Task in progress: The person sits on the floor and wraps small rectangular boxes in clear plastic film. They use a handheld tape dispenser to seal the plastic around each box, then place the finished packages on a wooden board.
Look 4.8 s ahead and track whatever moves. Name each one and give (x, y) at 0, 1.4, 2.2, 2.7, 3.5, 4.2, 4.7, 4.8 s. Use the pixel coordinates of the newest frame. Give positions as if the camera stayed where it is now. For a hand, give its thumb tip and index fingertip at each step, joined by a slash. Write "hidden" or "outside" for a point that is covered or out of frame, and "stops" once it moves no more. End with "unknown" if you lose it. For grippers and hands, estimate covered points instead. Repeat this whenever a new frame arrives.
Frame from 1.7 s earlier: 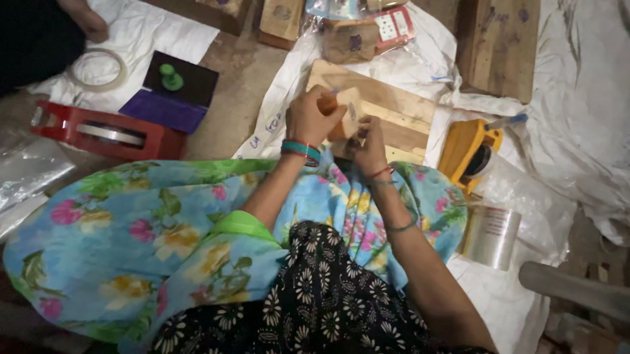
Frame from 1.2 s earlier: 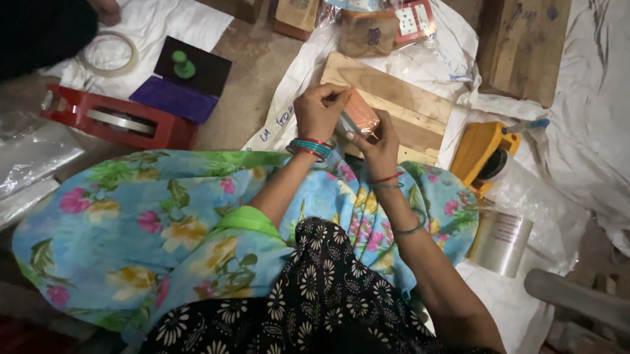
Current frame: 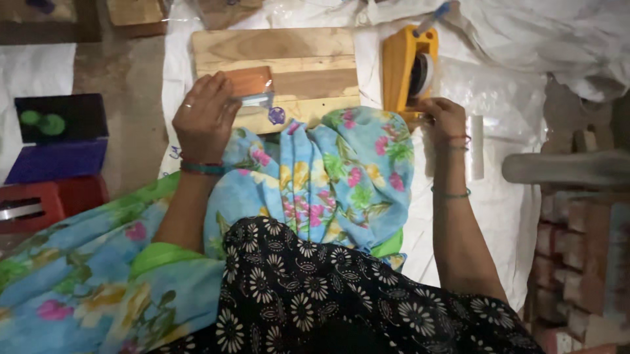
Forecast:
plastic-wrapped orange box with blue label: (246, 86) (216, 86) (242, 85) (266, 99) (300, 112) hidden hidden hidden
left hand: (237, 104)/(228, 84) (219, 88)/(187, 56) (222, 91)/(209, 62) (254, 114)/(240, 97) (242, 93)/(251, 106) (248, 105)/(253, 107) (234, 106)/(215, 85) (242, 108)/(202, 70)
right hand: (427, 104)/(424, 104) (209, 77)/(208, 68) (259, 79)/(265, 76) (279, 94)/(281, 72) (327, 95)/(324, 102) outside (303, 68)/(298, 68) (304, 67)/(298, 66)

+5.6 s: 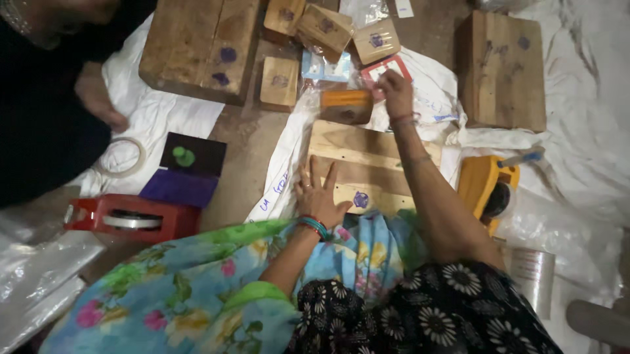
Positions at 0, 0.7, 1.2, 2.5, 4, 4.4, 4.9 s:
orange-edged stamped wooden box in clear plastic: hidden hidden hidden (313, 93) (356, 154) (357, 192) (346, 173)
left hand: (350, 205)/(333, 160) (346, 212)/(336, 170) (347, 214)/(340, 169) (350, 215)/(342, 170) (349, 165)/(348, 151) (331, 154)/(337, 166) (329, 154)/(335, 160)
right hand: (378, 78)/(375, 82) (379, 108)/(389, 92) (391, 76)/(394, 77) (367, 81)/(370, 78) (374, 169)/(356, 162) (382, 159)/(369, 163) (360, 180)/(368, 151)

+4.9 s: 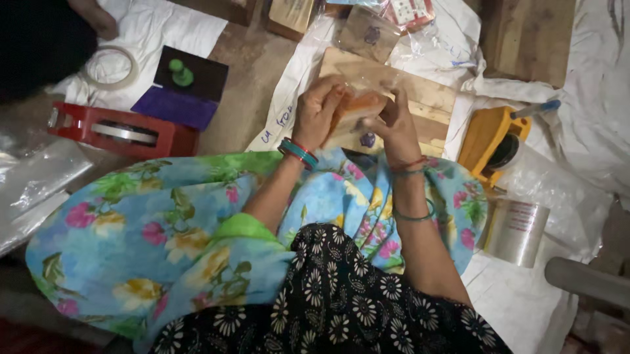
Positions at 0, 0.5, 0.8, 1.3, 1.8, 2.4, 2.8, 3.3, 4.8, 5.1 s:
left hand: (340, 87)/(345, 96) (344, 91)/(335, 77) (330, 108)/(333, 98) (369, 128)/(361, 96) (358, 122)/(359, 117) (339, 116)/(343, 118) (362, 138)/(364, 133) (312, 153)/(307, 114) (336, 111)/(331, 96) (338, 116)/(341, 102)
right hand: (369, 123)/(382, 91) (365, 130)/(373, 98) (365, 133)/(369, 104) (367, 134)/(369, 102) (361, 135)/(376, 101) (357, 140)/(357, 104) (361, 136)/(360, 106) (366, 140)/(350, 113) (358, 101)/(352, 93) (361, 109)/(355, 101)

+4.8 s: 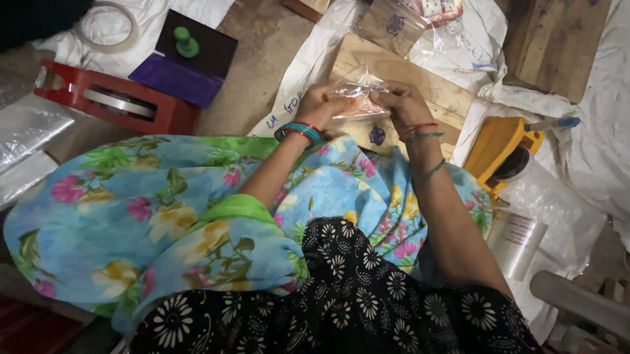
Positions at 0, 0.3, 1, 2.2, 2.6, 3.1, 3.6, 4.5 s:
orange-edged stamped wooden box in clear plastic: (357, 104) (358, 109) (358, 101) (362, 104) (361, 102) (363, 100) (366, 93) (367, 102)
left hand: (350, 103)/(345, 87) (351, 109)/(355, 95) (362, 109)/(364, 91) (357, 96)/(360, 88) (350, 95)/(356, 91) (351, 92)/(360, 80) (370, 93)/(369, 88) (367, 97)/(374, 84)
right hand: (374, 95)/(369, 86) (376, 103)/(371, 95) (379, 117)/(370, 94) (372, 100)/(372, 87) (375, 99)/(373, 99) (376, 101)/(375, 99) (371, 105)/(371, 108) (373, 100)/(370, 111)

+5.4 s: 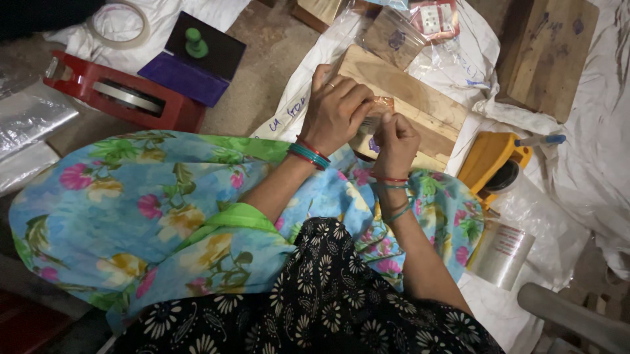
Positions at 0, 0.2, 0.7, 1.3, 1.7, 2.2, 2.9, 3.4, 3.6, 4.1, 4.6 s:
orange-edged stamped wooden box in clear plastic: (368, 109) (367, 109) (353, 105) (361, 112) (359, 112) (357, 117) (363, 107) (368, 116) stops
left hand: (371, 102)/(366, 98) (363, 96)/(363, 92) (339, 124)/(320, 75) (347, 125)/(362, 111) (358, 110)/(362, 99) (355, 110)/(353, 99) (356, 115)/(360, 107) (361, 114)/(367, 108) (364, 109)/(365, 101) stops
right hand: (384, 115)/(381, 130) (406, 113)/(393, 127) (375, 133)/(377, 100) (378, 134)/(368, 104) (370, 110)/(371, 105) (374, 110)/(371, 104) (382, 137)/(373, 119) (370, 122)/(370, 105) (369, 116)/(372, 103) (374, 110)/(378, 103) (374, 117)/(373, 114)

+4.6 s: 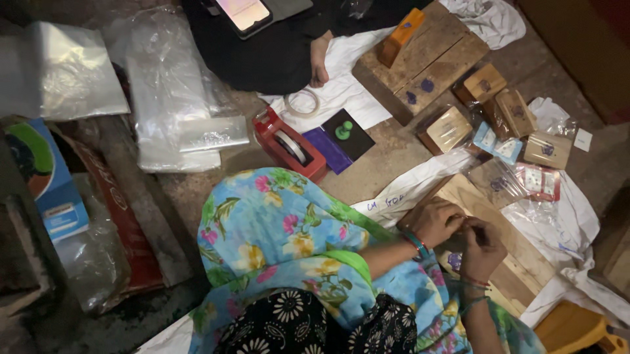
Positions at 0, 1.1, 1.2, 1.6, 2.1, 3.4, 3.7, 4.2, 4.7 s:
orange-edged stamped wooden box in clear plastic: (460, 225) (461, 231) (462, 232) (454, 216) (473, 224) (475, 228) (469, 223) (459, 223) (478, 225)
left hand: (462, 220)/(463, 214) (455, 232)/(457, 229) (455, 234)/(460, 229) (444, 227)/(451, 221) (461, 223)/(460, 221) (467, 233)/(466, 230) (466, 228)/(479, 222) (460, 237)/(475, 217) (455, 232)/(482, 219)
right hand: (467, 228)/(468, 225) (476, 239)/(477, 239) (491, 249)/(490, 249) outside outside (533, 272)/(526, 269) (480, 227)/(486, 229) (449, 237)/(463, 248) outside

